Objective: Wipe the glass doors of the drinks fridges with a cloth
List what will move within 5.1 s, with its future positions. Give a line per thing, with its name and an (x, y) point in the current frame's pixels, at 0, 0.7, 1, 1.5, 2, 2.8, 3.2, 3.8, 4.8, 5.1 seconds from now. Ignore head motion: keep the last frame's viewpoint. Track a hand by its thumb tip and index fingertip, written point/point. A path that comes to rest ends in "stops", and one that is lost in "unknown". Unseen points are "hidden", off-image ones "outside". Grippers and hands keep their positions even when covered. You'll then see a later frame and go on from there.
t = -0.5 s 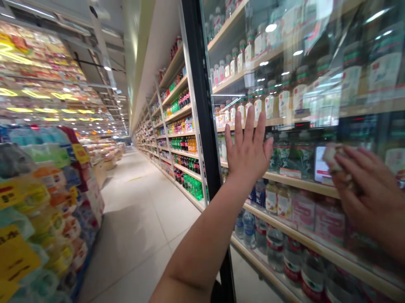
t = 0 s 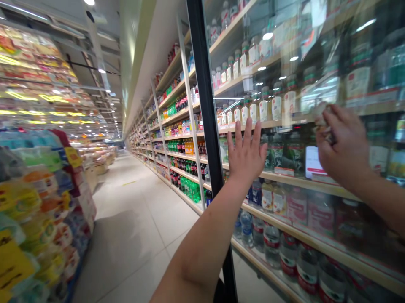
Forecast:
crumpled patterned cloth: (324, 121) (312, 128) (304, 125) (324, 114) (311, 133) (326, 130) (327, 132) (298, 124) (341, 114) (326, 113)
black-framed glass fridge door: (304, 135) (309, 136) (316, 129) stops
right hand: (311, 139)/(320, 114) (310, 145)/(307, 125) (314, 141)/(304, 121) (319, 134)/(317, 108) (316, 147)/(311, 122) (326, 144)/(323, 119) (327, 147)/(326, 122) (308, 141)/(296, 120) (332, 128)/(333, 100) (325, 132)/(322, 106)

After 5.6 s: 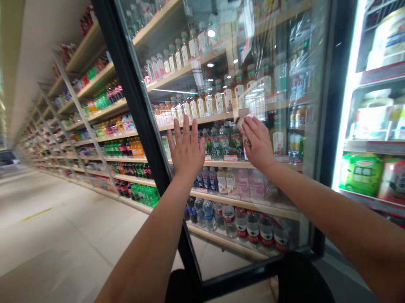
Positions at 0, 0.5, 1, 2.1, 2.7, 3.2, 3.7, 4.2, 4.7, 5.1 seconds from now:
crumpled patterned cloth: (244, 125) (227, 140) (233, 119) (222, 133) (233, 117) (235, 124) (225, 142) (217, 142) (214, 127) (209, 119)
left hand: (204, 140)/(195, 120) (202, 141)/(196, 120) (202, 141)/(195, 120) (202, 143)/(196, 123) (202, 147)/(195, 127) (202, 149)/(196, 129) (202, 155)/(197, 135) (202, 158)/(197, 138) (203, 172)/(202, 155) (205, 177)/(203, 161)
right hand: (245, 140)/(238, 121) (236, 149)/(223, 136) (241, 132)/(230, 116) (232, 143)/(219, 127) (236, 133)/(229, 114) (237, 137)/(231, 117) (231, 152)/(221, 138) (226, 153)/(214, 138) (219, 142)/(208, 126) (214, 139)/(203, 124)

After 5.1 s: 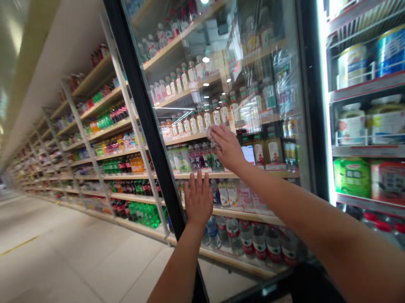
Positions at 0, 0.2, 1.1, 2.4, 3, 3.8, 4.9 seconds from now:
crumpled patterned cloth: (211, 135) (215, 158) (225, 160) (242, 146) (233, 182) (230, 179) (219, 165)
left hand: (209, 188)/(207, 172) (210, 188)/(207, 173) (205, 160)/(200, 143) (206, 161)/(200, 143) (206, 160)/(200, 143) (206, 161)/(200, 143) (220, 180)/(221, 162)
right hand: (217, 151)/(206, 139) (223, 162)/(211, 153) (232, 170)/(220, 161) (245, 160)/(237, 146) (242, 186)/(229, 179) (240, 184)/(226, 181) (217, 176)/(215, 156)

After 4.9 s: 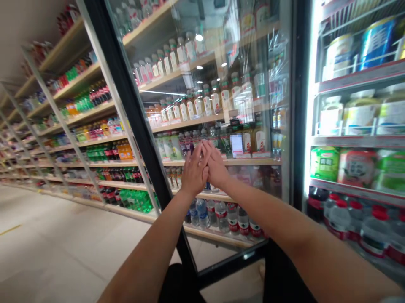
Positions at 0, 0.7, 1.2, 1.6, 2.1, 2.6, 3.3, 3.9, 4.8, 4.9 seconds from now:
crumpled patterned cloth: (205, 151) (220, 165) (197, 167) (189, 165) (200, 152) (206, 144) (222, 162) (214, 171) (198, 163) (188, 154)
left hand: (205, 165)/(207, 149) (226, 172)/(215, 153) (196, 177)/(198, 157) (192, 174)/(185, 152) (198, 163)/(195, 141) (203, 151)/(203, 134) (222, 168)/(229, 154) (211, 177)/(220, 166) (196, 176)/(203, 158) (189, 170)/(192, 148)
right hand: (203, 162)/(201, 143) (234, 149)/(236, 134) (234, 151)/(237, 135) unknown

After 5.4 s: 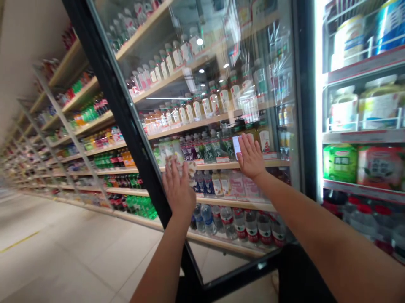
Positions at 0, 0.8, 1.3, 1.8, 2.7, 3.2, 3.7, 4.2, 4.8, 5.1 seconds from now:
crumpled patterned cloth: (180, 169) (201, 185) (202, 173) (177, 179) (218, 170) (202, 175) (196, 171) (193, 170) (178, 189) (190, 178)
left hand: (185, 185)/(187, 163) (199, 197)/(209, 181) (202, 187)/(211, 170) (183, 196)/(183, 174) (215, 180)/(224, 167) (201, 189)/(208, 171) (196, 184)/(204, 167) (194, 185)/(199, 164) (181, 203)/(185, 182) (191, 192)/(197, 172)

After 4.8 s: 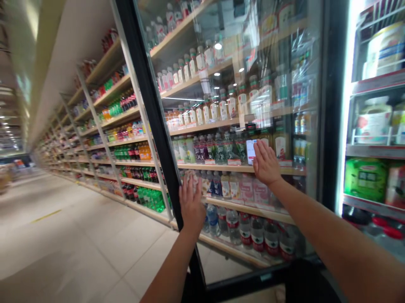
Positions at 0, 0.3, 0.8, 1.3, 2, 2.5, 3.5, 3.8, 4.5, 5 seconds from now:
crumpled patterned cloth: (194, 184) (205, 175) (204, 164) (219, 158) (233, 180) (225, 193) (224, 178) (208, 161) (206, 168) (218, 163)
left hand: (195, 198)/(201, 178) (204, 190)/(213, 170) (203, 177)/(210, 159) (218, 170)/(227, 156) (232, 186)/(241, 178) (221, 200)/(233, 190) (223, 185)/(236, 173) (208, 174)/(217, 157) (203, 177)/(214, 160) (215, 175)/(228, 164)

